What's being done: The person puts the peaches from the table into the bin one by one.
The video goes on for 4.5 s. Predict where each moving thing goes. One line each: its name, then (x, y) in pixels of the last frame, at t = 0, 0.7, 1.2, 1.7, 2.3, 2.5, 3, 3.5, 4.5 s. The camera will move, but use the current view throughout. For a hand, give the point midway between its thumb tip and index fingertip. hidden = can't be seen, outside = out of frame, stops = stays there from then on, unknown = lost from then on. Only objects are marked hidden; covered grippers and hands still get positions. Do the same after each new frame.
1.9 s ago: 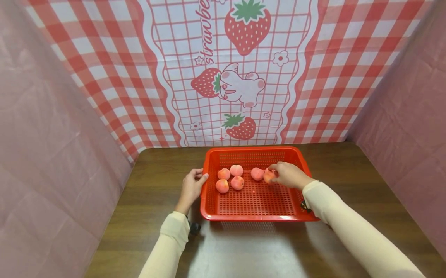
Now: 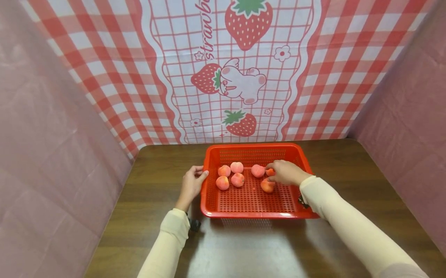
right hand: (270, 174) (281, 160) (296, 158) (311, 153) (325, 164) (328, 168) (333, 183) (336, 194) (340, 212)

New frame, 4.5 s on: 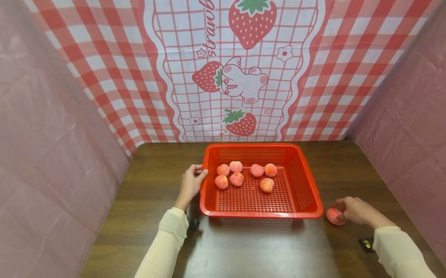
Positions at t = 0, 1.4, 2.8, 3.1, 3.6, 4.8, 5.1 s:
pink peach: (335, 216) (334, 212) (333, 190) (333, 185) (331, 176) (306, 163) (300, 164)
right hand: (338, 213) (335, 208) (335, 188) (335, 183) (333, 174) (308, 161) (302, 163)

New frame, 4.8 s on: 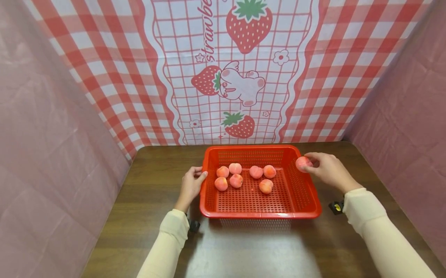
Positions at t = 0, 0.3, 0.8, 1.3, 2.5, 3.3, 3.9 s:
pink peach: (304, 164) (298, 165) (287, 168) (280, 173) (277, 182) (277, 182) hidden
right hand: (306, 162) (300, 164) (289, 166) (280, 171) (279, 180) (280, 179) unknown

